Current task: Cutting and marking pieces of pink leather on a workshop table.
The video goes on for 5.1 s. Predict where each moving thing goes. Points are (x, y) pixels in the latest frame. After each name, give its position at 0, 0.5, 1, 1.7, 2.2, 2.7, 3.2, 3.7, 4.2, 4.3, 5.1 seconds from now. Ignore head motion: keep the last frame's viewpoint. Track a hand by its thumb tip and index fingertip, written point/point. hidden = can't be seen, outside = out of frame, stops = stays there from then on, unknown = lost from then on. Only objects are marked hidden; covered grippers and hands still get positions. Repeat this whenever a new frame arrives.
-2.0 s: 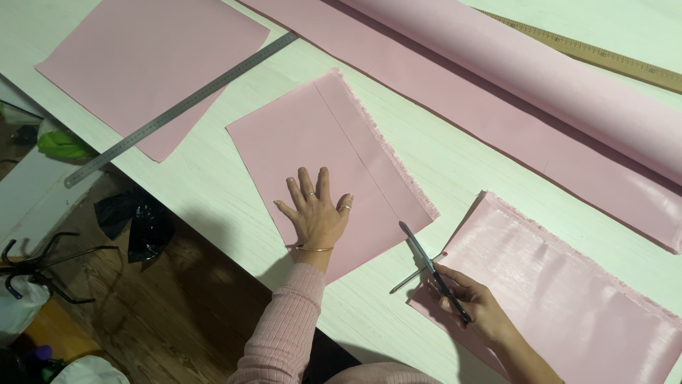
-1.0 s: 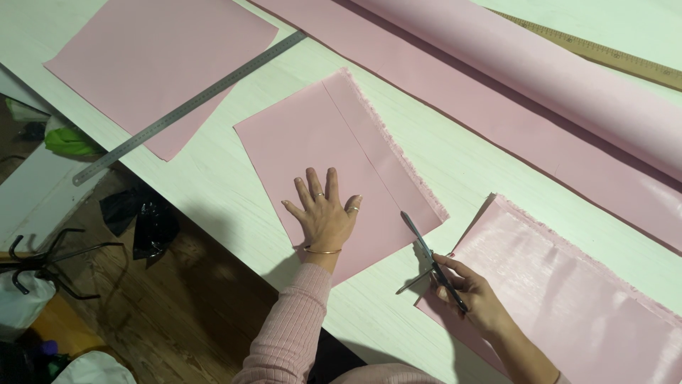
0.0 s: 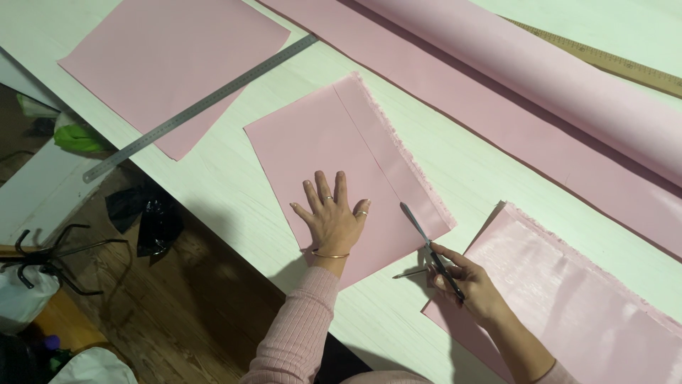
black-handled scissors: (434, 253) (428, 240) (422, 232) (416, 222) (413, 217) (406, 210) (402, 205) (398, 196) (395, 191) (396, 191) (387, 177)
left hand: (367, 203)/(339, 174) (367, 202)/(339, 173) (365, 202)/(338, 172) (351, 200)/(340, 174) (350, 201)/(339, 174) (343, 193)/(334, 170) (340, 186)/(333, 151) (333, 179)/(330, 142) (331, 174)/(326, 124) (331, 172)/(326, 123) (328, 156)/(320, 115)
right hand: (434, 277)/(432, 248) (427, 257)/(425, 235) (420, 251)/(419, 228) (415, 237)/(415, 217) (416, 239)/(412, 212) (403, 226)/(405, 202) (404, 227)/(402, 198) (399, 213)/(398, 190) (396, 214)/(395, 187) (396, 215)/(395, 187) (389, 199)/(386, 173)

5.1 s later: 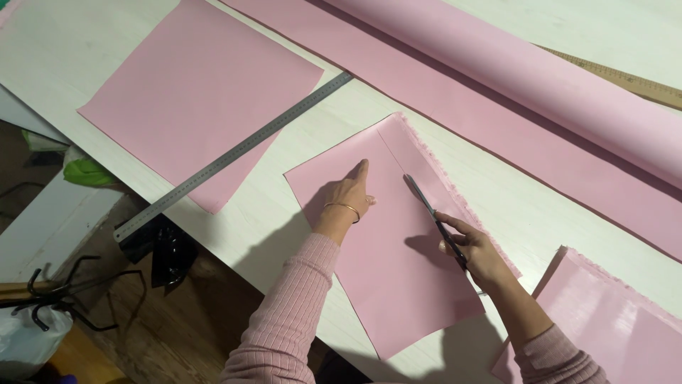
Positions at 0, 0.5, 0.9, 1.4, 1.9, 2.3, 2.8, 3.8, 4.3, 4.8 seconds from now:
black-handled scissors: (439, 222) (437, 216) (427, 205) (425, 201) (420, 192) (416, 184) (411, 179) (405, 169) (399, 157) (397, 159)
left hand: (373, 200)/(362, 157) (371, 194)/(365, 162) (370, 195)/(364, 158) (371, 194)/(362, 144) (371, 194)/(364, 133) stops
right hand: (443, 246)/(437, 216) (439, 243)/(435, 214) (432, 230)/(428, 203) (427, 226)/(426, 200) (423, 217)/(420, 191) (420, 209)/(418, 185) (418, 204)/(415, 179) (410, 193)/(409, 170) (404, 181)/(404, 163) (403, 185)/(401, 159)

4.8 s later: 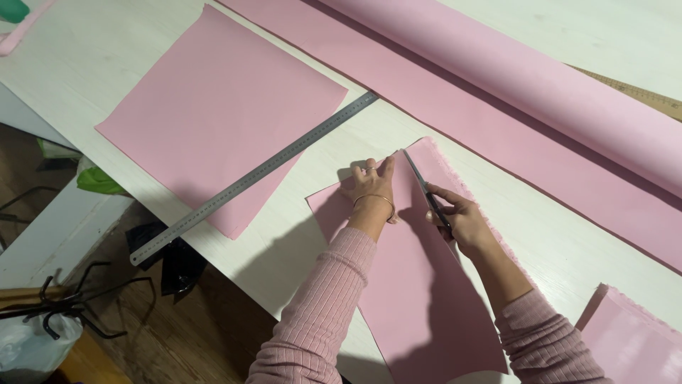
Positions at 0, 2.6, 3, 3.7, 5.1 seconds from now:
black-handled scissors: (429, 196) hidden hidden (555, 272) (555, 272)
thin marking pen: hidden hidden hidden (368, 223) (185, 227)
rectangular pink leather piece: (412, 268) (425, 222) (425, 222) (407, 270) (235, 128)
frayed pink leather strip: (454, 186) (134, 198) (22, 25) (70, 36) (70, 36)
square pink leather sheet: (222, 119) (222, 119) (222, 119) (220, 129) (282, 156)
left hand: (396, 223)/(392, 155) (81, 186)/(87, 174) outside (138, 103)/(142, 91) (179, 116)/(181, 107)

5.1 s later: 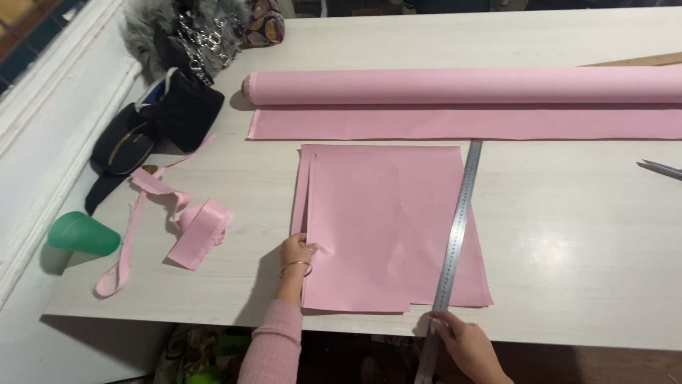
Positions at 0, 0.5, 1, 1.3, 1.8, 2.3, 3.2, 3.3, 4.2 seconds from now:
thin marking pen: (433, 325) (419, 337) (400, 353) (471, 357) outside outside outside outside outside
rectangular pink leather piece: (359, 230) (357, 226) (344, 223) stops
steel ruler: (453, 251) (447, 250) (435, 247) (427, 242) (437, 236) (481, 245) (568, 181) (570, 178) (575, 166)
square pink leather sheet: (421, 226) (419, 225) (409, 219) stops
left hand: (317, 245)/(309, 238) (313, 237)/(303, 234) (338, 232)/(334, 214) (438, 249)/(428, 233) (467, 243)/(454, 225) (579, 234)/(568, 228) (676, 153)/outside (675, 155)/outside (543, 210)/(541, 197)
right hand: (435, 325)/(434, 313) (419, 353)/(413, 329) (407, 362)/(401, 339) (470, 367)/(468, 353) outside outside outside outside outside

